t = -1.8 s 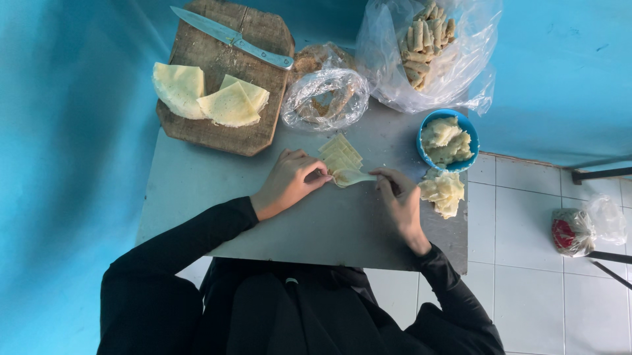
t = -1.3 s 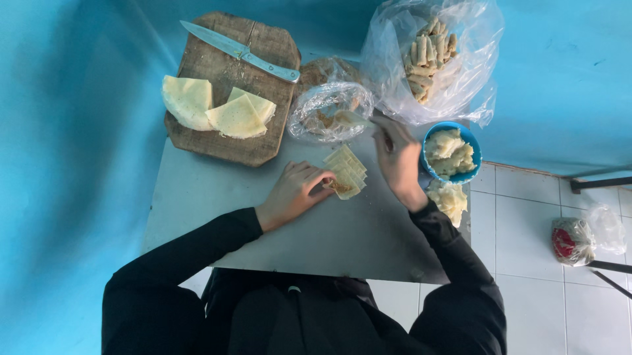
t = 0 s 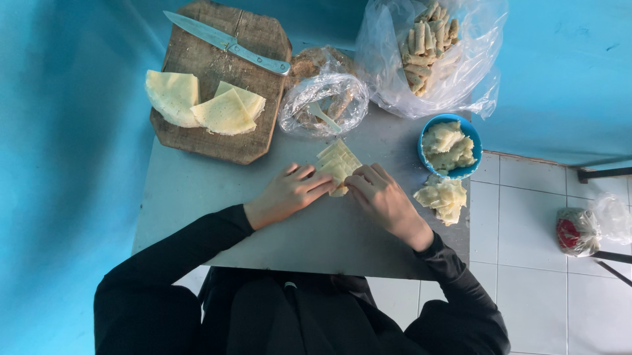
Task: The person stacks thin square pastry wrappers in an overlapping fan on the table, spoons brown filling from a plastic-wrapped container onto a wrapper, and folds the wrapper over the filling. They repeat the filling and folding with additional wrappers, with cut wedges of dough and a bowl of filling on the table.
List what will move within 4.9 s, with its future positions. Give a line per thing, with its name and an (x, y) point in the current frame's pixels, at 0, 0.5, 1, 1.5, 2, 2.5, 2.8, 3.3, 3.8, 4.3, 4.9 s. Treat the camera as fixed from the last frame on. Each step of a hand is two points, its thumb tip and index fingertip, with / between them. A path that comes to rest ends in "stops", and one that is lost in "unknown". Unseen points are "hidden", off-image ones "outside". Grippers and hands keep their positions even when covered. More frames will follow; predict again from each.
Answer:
left hand: (313, 193)/(332, 181) (313, 195)/(330, 183) (314, 193)/(329, 182) (313, 194)/(330, 183) (327, 201)/(328, 185) (330, 188)/(331, 179) (327, 190)/(325, 181) (329, 182)/(320, 176) (326, 185)/(326, 178) (327, 179)/(319, 175) (330, 176)/(329, 166)
right hand: (350, 192)/(348, 182) (346, 191)/(345, 178) (347, 196)/(344, 184) (354, 204)/(341, 189) (346, 192)/(347, 183) (345, 188)/(345, 179) (344, 192)/(346, 181) (344, 182)/(351, 176) (346, 188)/(348, 178) (346, 177)/(354, 176) (342, 178)/(341, 167)

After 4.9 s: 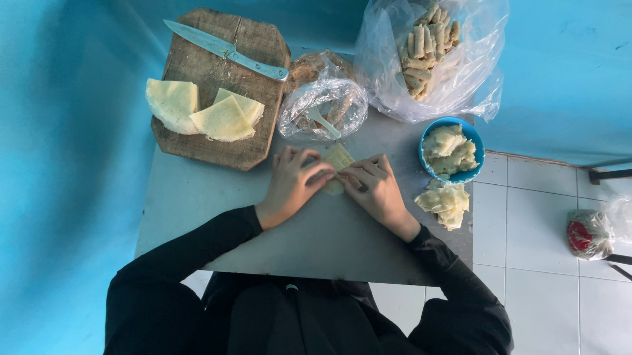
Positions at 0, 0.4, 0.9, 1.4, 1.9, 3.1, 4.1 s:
small translucent plastic spoon: (323, 122) (323, 122) (323, 122) (323, 122) (323, 122) (332, 114) (340, 114)
thin pale yellow pastry wrapper: (337, 173) (337, 169) (339, 158) (342, 152) hidden hidden hidden
left hand: (331, 179)/(331, 170) (330, 178)/(331, 167) (318, 190)/(317, 176) (317, 186)/(318, 177) (313, 190)/(325, 178) (324, 188)/(335, 176) (325, 184)/(334, 174)
right hand: (343, 182)/(343, 171) (346, 177)/(344, 168) (346, 173)/(342, 155) (349, 157)/(351, 146) (430, 38)/(438, 38) (349, 124)/(343, 111) (360, 116)/(357, 108)

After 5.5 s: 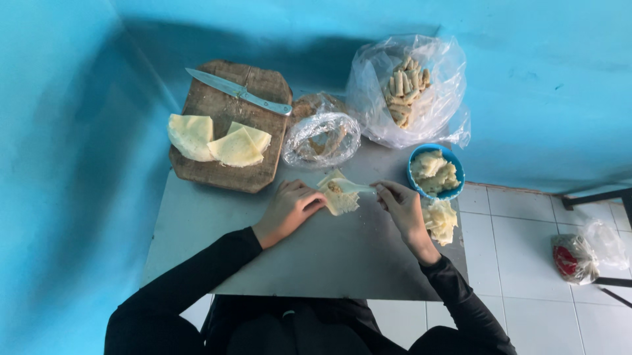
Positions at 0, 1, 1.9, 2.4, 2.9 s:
small translucent plastic spoon: (354, 187) (347, 197) (355, 196) (326, 144) (324, 145)
right hand: (381, 188)/(373, 186) (376, 213)/(371, 203) (383, 195)/(376, 191) (342, 149)/(342, 139) (358, 206)/(358, 191)

